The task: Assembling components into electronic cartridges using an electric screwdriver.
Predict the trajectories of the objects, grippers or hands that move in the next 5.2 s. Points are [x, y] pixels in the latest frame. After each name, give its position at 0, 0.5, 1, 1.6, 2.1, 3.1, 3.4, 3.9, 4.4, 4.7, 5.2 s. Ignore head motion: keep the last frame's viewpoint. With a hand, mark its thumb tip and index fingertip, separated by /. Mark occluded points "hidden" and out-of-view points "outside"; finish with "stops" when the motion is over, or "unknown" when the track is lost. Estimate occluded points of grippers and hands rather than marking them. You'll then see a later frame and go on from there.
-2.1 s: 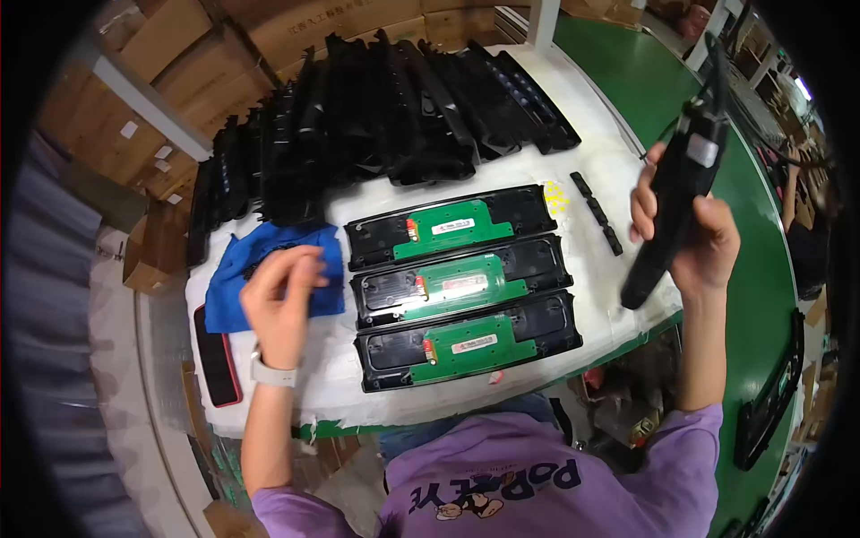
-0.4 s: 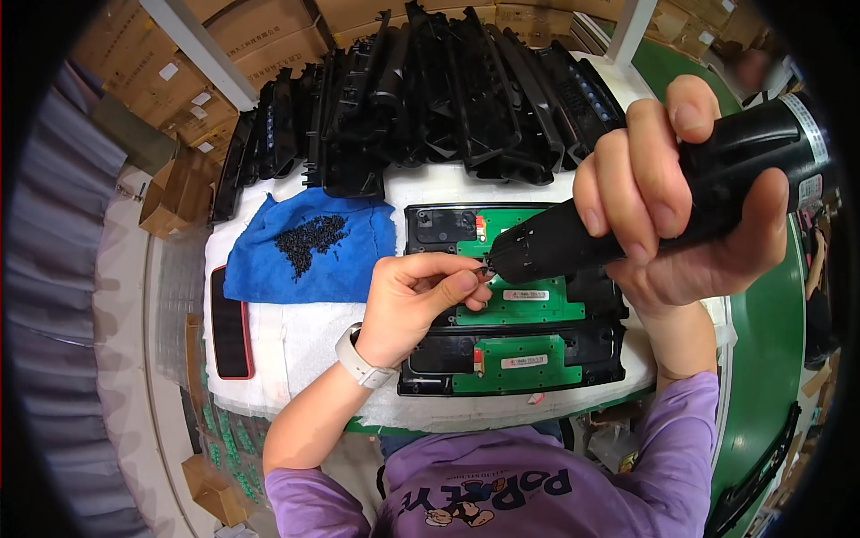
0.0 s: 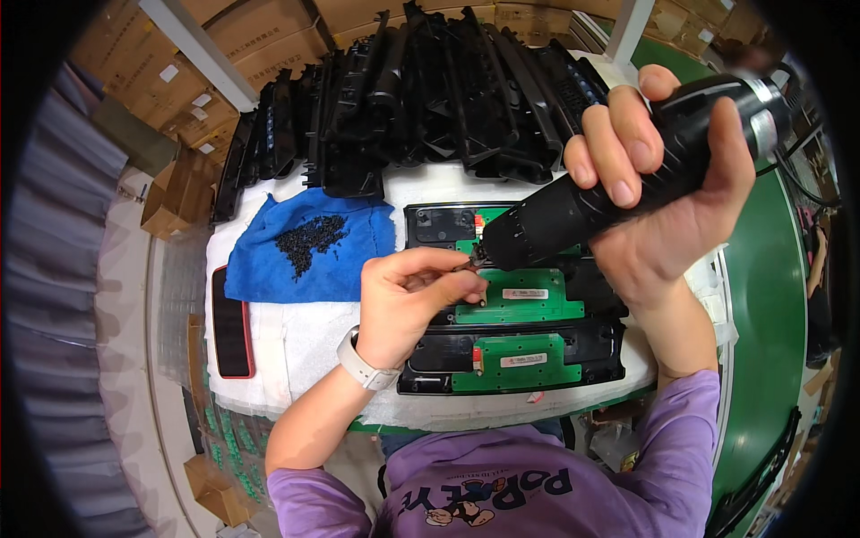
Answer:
black electric screwdriver: [632, 172] [565, 100] [515, 89] [606, 142] [595, 158] [577, 105] [570, 101] [628, 157] [603, 167] [595, 177] [604, 166]
left hand: [470, 276]/[476, 262] [439, 246]/[436, 239] [457, 250]/[454, 243] [463, 258]/[464, 250] [468, 265]/[463, 256] [303, 220]/[292, 228] [349, 211]/[356, 227] [439, 257]/[451, 250] [445, 267]/[453, 252] [445, 273]/[453, 260] [444, 274]/[452, 258]
right hand: [732, 112]/[645, 72] [520, 87]/[505, 89] [448, 117]/[470, 135] [712, 70]/[636, 47] [689, 85]/[607, 70] [528, 99]/[527, 103] [514, 123]/[521, 124] [748, 114]/[638, 52] [703, 122]/[598, 89] [721, 132]/[605, 86] [704, 100]/[603, 61]

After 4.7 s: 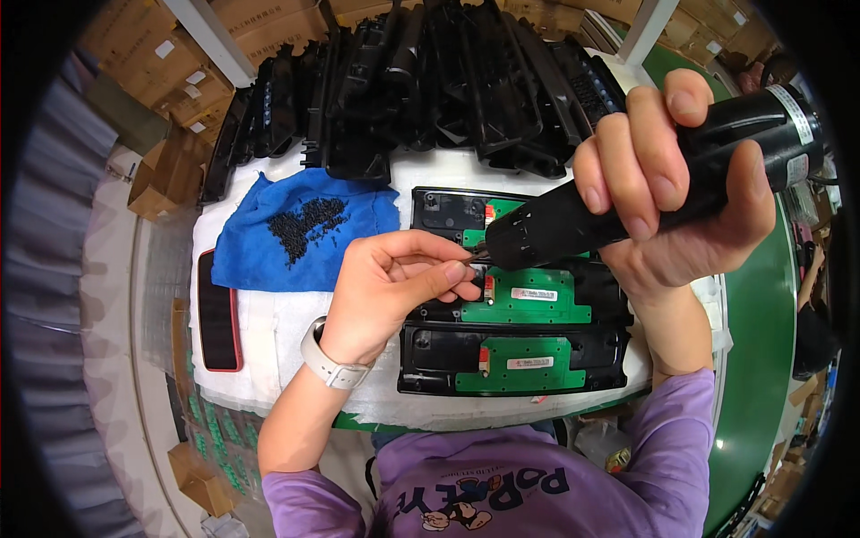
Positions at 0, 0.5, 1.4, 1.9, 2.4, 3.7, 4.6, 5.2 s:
black electric screwdriver: [656, 182] [655, 171] [605, 129] [695, 172] [657, 180] [625, 192] [729, 168] [731, 186]
left hand: [456, 267]/[464, 253] [456, 267]/[464, 251] [439, 237]/[443, 227] [445, 248]/[454, 232] [456, 274]/[456, 246] [454, 251]/[461, 238] [301, 196]/[306, 198] [429, 230]/[444, 237]
right hand: [773, 159]/[679, 93] [753, 123]/[667, 67] [528, 167]/[532, 152] [769, 150]/[656, 78] [753, 141]/[671, 91] [533, 246]/[547, 200] [711, 185]/[641, 116] [805, 172]/[745, 101]

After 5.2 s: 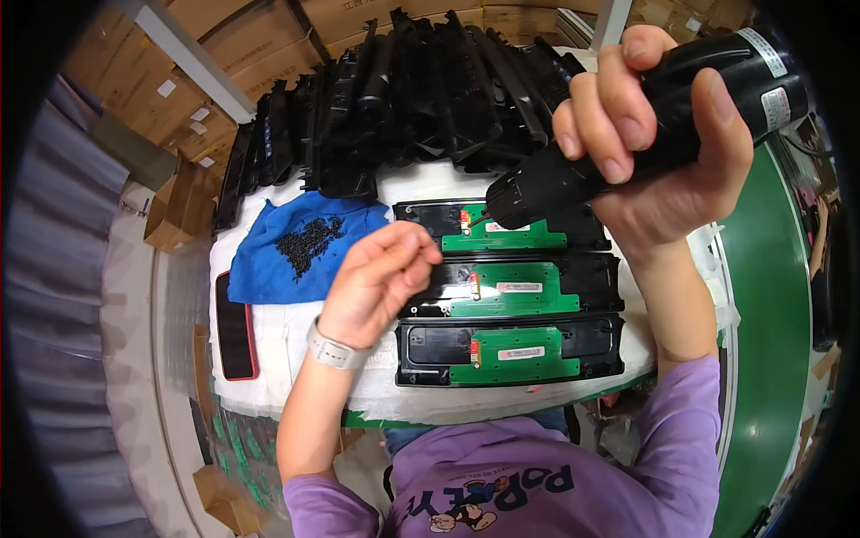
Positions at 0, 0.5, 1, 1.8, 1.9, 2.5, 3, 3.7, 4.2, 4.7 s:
black electric screwdriver: [645, 130] [617, 145] [626, 158] [608, 99] [605, 99] [572, 97] [649, 126] [648, 147] [614, 122] [581, 129]
left hand: [409, 234]/[424, 239] [433, 256]/[448, 254] [440, 266]/[452, 252] [402, 241]/[411, 242] [401, 240]/[411, 240] [431, 201]/[450, 206] [444, 219]/[454, 207] [478, 254]/[479, 227] [402, 195]/[415, 199] [430, 233]/[430, 233]
right hand: [732, 90]/[633, 42] [732, 101]/[609, 53] [705, 123]/[586, 82] [565, 91]/[555, 91] [563, 92]/[554, 92] [523, 102]/[536, 121] [674, 76]/[601, 60] [704, 98]/[631, 82] [567, 130]/[546, 118] [505, 183]/[518, 152]

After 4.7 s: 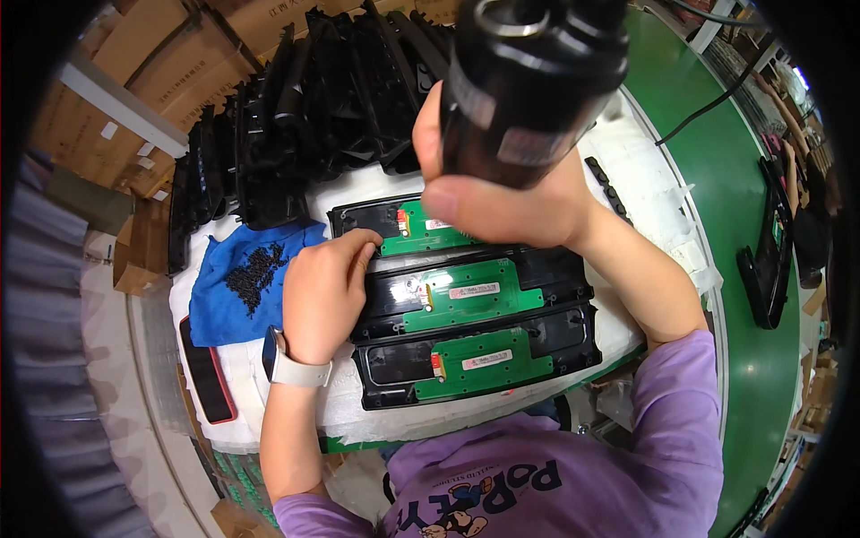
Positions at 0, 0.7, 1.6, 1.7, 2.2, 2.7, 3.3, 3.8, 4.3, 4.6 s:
black electric screwdriver: [511, 114] [618, 133] [641, 169] [628, 170] [586, 112] [551, 172] [544, 202] [608, 164] [610, 180] [553, 135]
left hand: [371, 247]/[372, 246] [394, 246]/[409, 237] [402, 262]/[418, 257] [405, 266]/[420, 258] [320, 217]/[332, 197] [321, 200]/[346, 210] [373, 224]/[371, 231] [427, 261]/[424, 265] [437, 277]/[432, 277] [405, 242]/[407, 245]
right hand: [422, 199]/[435, 157] [679, 89]/[536, 54] [786, 140]/[628, 35] [790, 143]/[633, 32] [514, 171]/[494, 128] [473, 251]/[479, 199] [458, 273]/[479, 226] [739, 158]/[619, 84] [758, 148]/[642, 76] [667, 30]/[552, 11]

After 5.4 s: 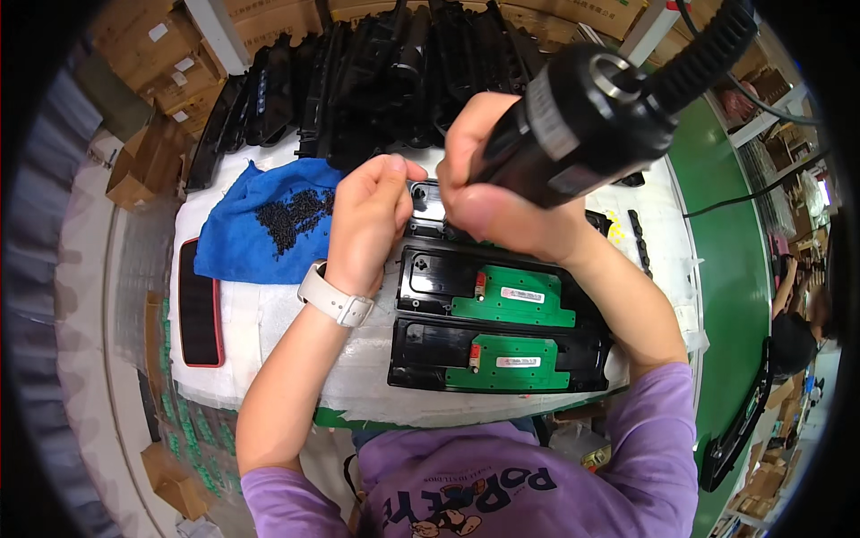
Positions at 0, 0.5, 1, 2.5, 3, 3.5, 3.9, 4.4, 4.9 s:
black electric screwdriver: [544, 148] [615, 145] [661, 161] [635, 172] [716, 206] [734, 205] [700, 179] [677, 177] [676, 201]
left hand: [400, 158]/[422, 178] [442, 179]/[442, 205] [474, 213]/[469, 217] [449, 194]/[468, 202] [486, 233]/[483, 219] [487, 258]/[492, 256] [488, 271]/[482, 262] [487, 271]/[479, 265] [512, 296]/[498, 292]
right hand: [457, 181]/[469, 153] [603, 152]/[543, 121] [742, 125]/[689, 81] [549, 238]/[543, 195] [805, 218]/[761, 148] [793, 180]/[714, 118] [763, 169]/[704, 129] [747, 174]/[699, 147] [740, 144]/[693, 129]

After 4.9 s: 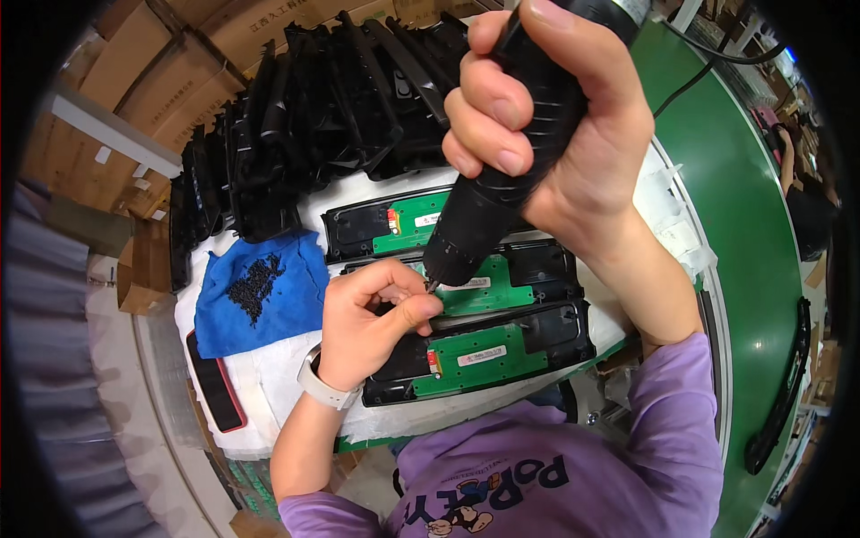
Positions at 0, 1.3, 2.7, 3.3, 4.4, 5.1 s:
black electric screwdriver: [524, 141] [571, 131] [702, 230] [615, 194] [599, 184] [709, 215]
left hand: [435, 299]/[422, 299] [392, 255]/[390, 233] [416, 330]/[398, 297] [251, 279]/[247, 283] [263, 286]/[274, 279] [428, 309]/[435, 303]
right hand: [589, 12]/[498, 38] [502, 163]/[511, 147] [768, 269]/[710, 155] [543, 251]/[537, 199] [545, 222]/[545, 180] [761, 183]/[685, 142]

